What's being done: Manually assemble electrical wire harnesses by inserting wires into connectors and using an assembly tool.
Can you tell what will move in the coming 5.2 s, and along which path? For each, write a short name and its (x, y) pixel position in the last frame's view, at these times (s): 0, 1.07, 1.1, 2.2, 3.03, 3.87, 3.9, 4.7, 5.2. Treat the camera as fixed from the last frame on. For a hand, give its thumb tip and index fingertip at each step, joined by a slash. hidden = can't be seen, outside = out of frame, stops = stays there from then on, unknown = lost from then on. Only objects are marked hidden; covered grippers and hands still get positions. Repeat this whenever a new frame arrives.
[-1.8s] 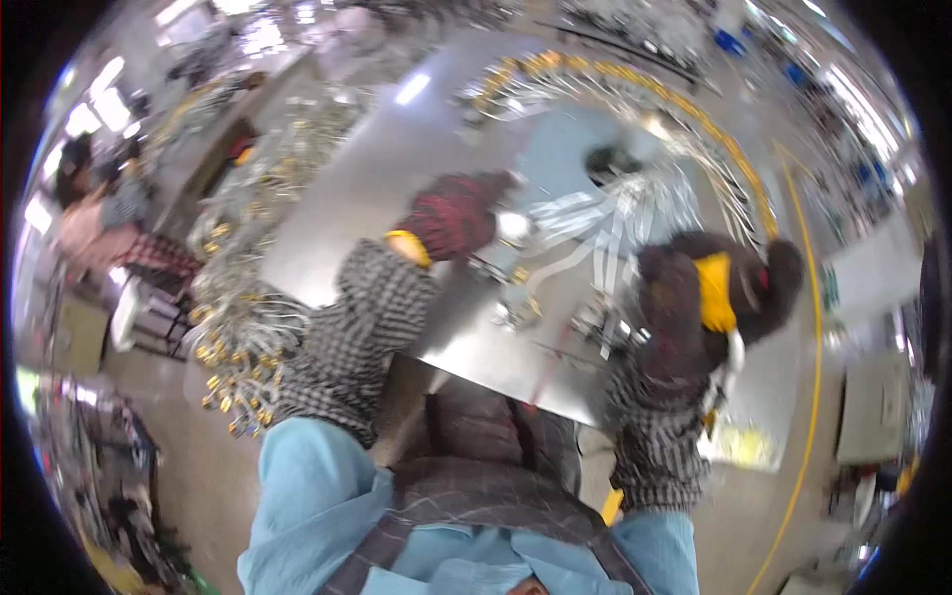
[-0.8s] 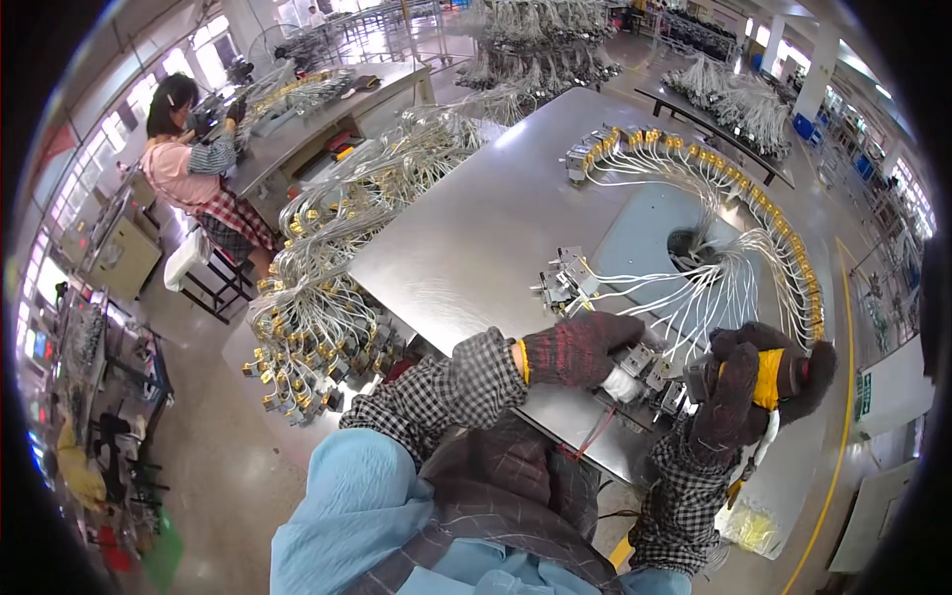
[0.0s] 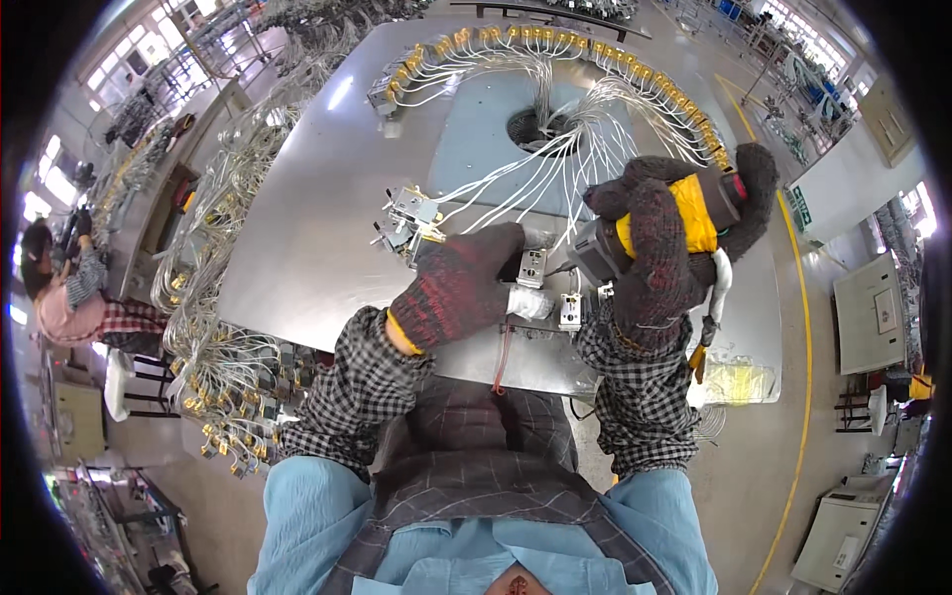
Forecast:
electric screwdriver with yellow tape: (677, 217) (665, 225) (666, 226) (649, 223) (678, 212) (661, 226) (660, 226) (705, 223) (683, 214)
metal thermostat with capillary tube: (531, 268) (553, 274) stops
metal thermostat with capillary tube: hidden hidden hidden (476, 253) (558, 265) (573, 290) stops
left hand: (552, 311)/(529, 250) (512, 286)/(524, 228) (507, 284)/(519, 227) (493, 286)/(496, 216) (563, 305)/(542, 247) (487, 288)/(483, 283) (478, 287)/(480, 280) (559, 318)/(555, 244) (557, 313)/(537, 245)
right hand: (654, 191)/(743, 148) (631, 201)/(716, 168) (626, 201)/(713, 165) (605, 199)/(706, 149) (646, 187)/(736, 141) (614, 200)/(664, 178) (613, 202)/(665, 179) (695, 186)/(755, 155) (663, 186)/(747, 147)

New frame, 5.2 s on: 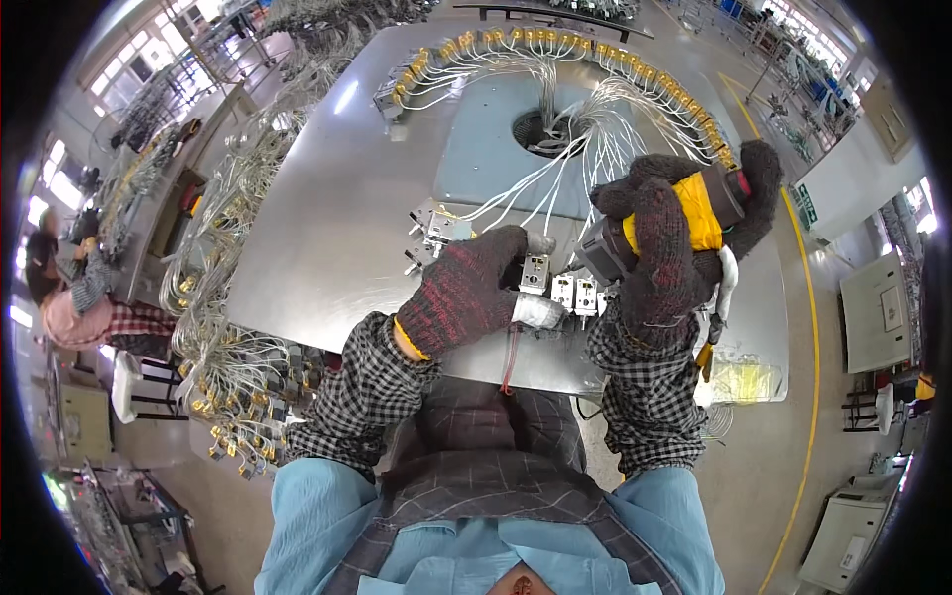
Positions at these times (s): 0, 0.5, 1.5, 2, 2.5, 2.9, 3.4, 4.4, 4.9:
electric screwdriver with yellow tape: (681, 217) (682, 219) (664, 225) (665, 224) (666, 232) (676, 216) (747, 213) (655, 212) (661, 216)
metal thermostat with capillary tube: (451, 226) (451, 226) (451, 226) (456, 233) (448, 185) (496, 259) (542, 269) (559, 293) (559, 293)
left hand: (555, 321)/(535, 252) (554, 315)/(533, 247) (562, 313)/(544, 245) (460, 259)/(462, 210) (466, 203)/(468, 157) (517, 291)/(520, 217) (560, 308)/(561, 239) (484, 297)/(502, 245) (496, 283)/(505, 224)
right hand: (658, 188)/(748, 143) (656, 189)/(748, 148) (626, 201)/(728, 142) (621, 209)/(728, 151) (613, 211)/(708, 165) (662, 193)/(685, 167) (752, 186)/(794, 159) (618, 183)/(708, 134) (620, 190)/(687, 143)

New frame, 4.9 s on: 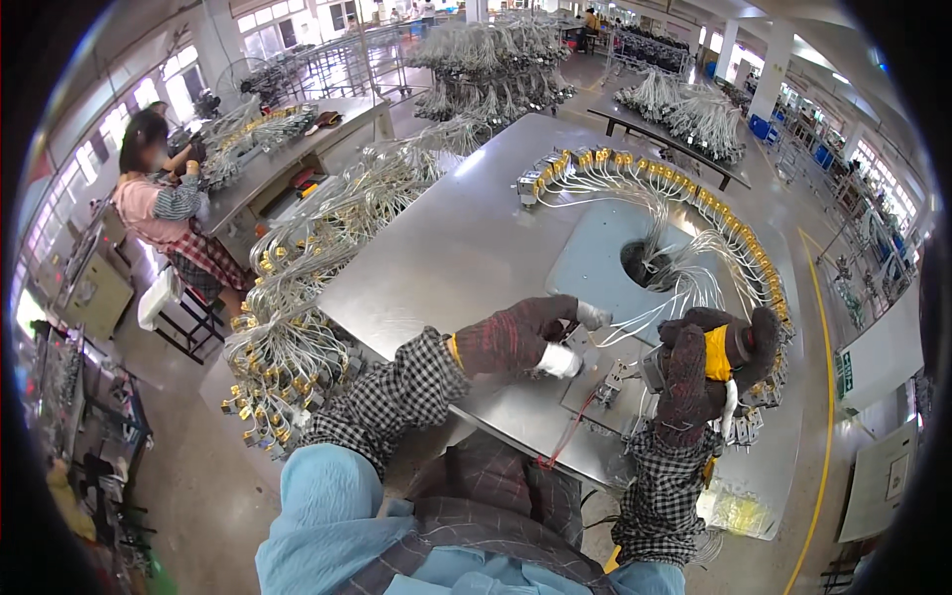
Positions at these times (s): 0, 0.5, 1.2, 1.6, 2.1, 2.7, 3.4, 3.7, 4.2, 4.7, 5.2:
electric screwdriver with yellow tape: (714, 354) (723, 351) (719, 345) (714, 348) (724, 367) (704, 372) (742, 346) (749, 348) (729, 349) (720, 362) (712, 356)
metal thermostat with capillary tube: (577, 345) (585, 358) (622, 376) (626, 385) stops
metal thermostat with capillary tube: hidden (543, 320) (543, 320) (546, 325) (551, 331) (551, 356) (589, 359) (602, 367) (609, 377) stops
metal thermostat with capillary tube: hidden hidden hidden hidden (533, 364) (533, 364) hidden hidden hidden (532, 369) (537, 344)
left hand: (572, 372)/(593, 329) (591, 394)/(601, 346) (610, 405)/(618, 354) (568, 376)/(586, 309) (552, 340)/(562, 303) (547, 380)/(556, 338) (594, 393)/(610, 339) (605, 401)/(618, 344) (606, 412)/(608, 356) (539, 395)/(563, 348) (549, 346)/(564, 310)
right hand: (692, 328)/(748, 303) (708, 324)/(777, 303) (697, 321)/(772, 296) (690, 323)/(765, 297) (708, 342)/(782, 317) (674, 349)/(760, 329) (734, 316)/(797, 294) (734, 326)/(803, 305) (702, 327)/(780, 302) (697, 331)/(779, 305) (683, 330)/(770, 302)

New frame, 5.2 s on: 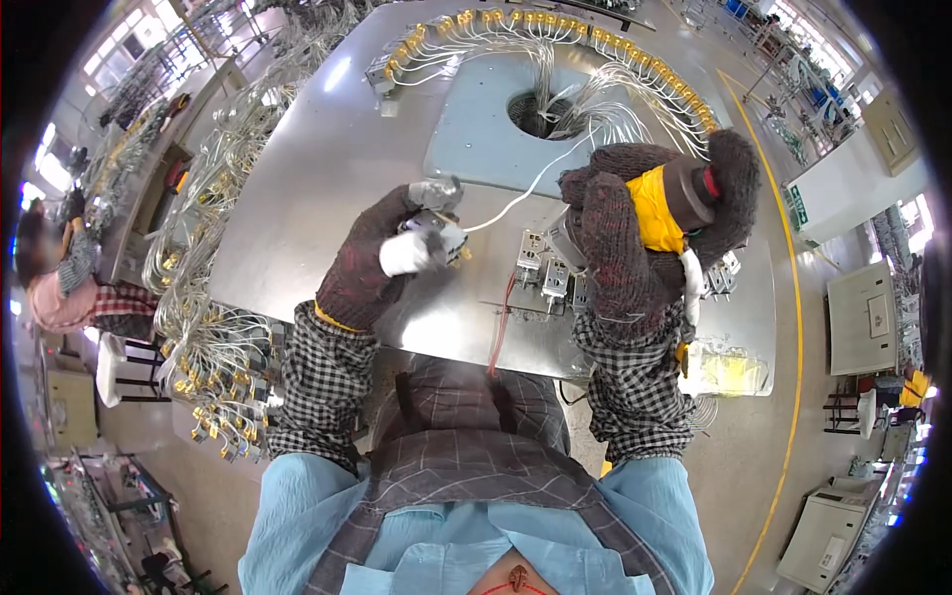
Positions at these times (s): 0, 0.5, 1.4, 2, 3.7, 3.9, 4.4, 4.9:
electric screwdriver with yellow tape: (652, 210) (624, 200) (701, 204) (674, 207) (704, 285) (713, 314) (704, 323) (703, 323)
metal thermostat with capillary tube: (440, 238) (446, 242) (526, 245) (533, 254) (489, 183) stops
left hand: (436, 245)/(448, 194) (395, 238)/(445, 206) (538, 287)/(538, 217) (548, 292)/(534, 228) (411, 299)/(391, 304) (410, 297)/(387, 303) (433, 301)/(403, 302) (415, 327)/(406, 322)
right hand: (600, 181)/(721, 126) (578, 170)/(710, 112) (696, 170)/(785, 140) (658, 171)/(765, 141) (700, 276)/(717, 265) (711, 301)/(721, 298) (735, 314)/(723, 313) (737, 324)/(726, 323)

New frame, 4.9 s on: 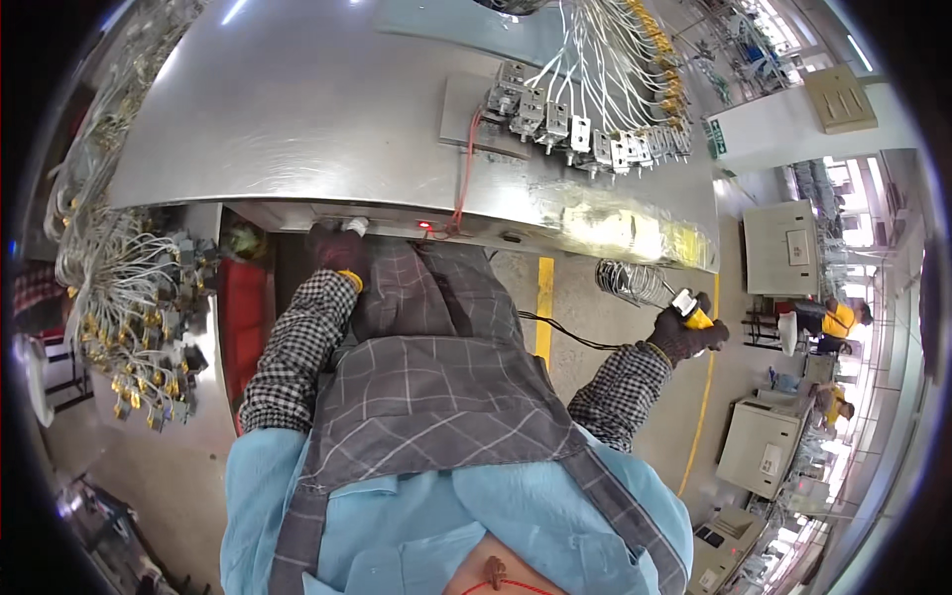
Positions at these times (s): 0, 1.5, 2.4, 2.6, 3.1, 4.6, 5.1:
electric screwdriver with yellow tape: (696, 317) (687, 316) (675, 306) (659, 303) (659, 303) (659, 303) hidden
left hand: (355, 245)/(344, 238) (376, 212)/(338, 214) (374, 208)/(338, 215) (374, 210)/(336, 213) (374, 211)/(338, 215) (381, 205)/(341, 204) (378, 203)/(336, 200)
right hand: (726, 323)/(712, 314) (713, 307)/(705, 301) (665, 289)/(667, 282) (679, 294)/(667, 294) (708, 281)/(706, 273) (618, 130)/(622, 90) (615, 137)/(634, 97)

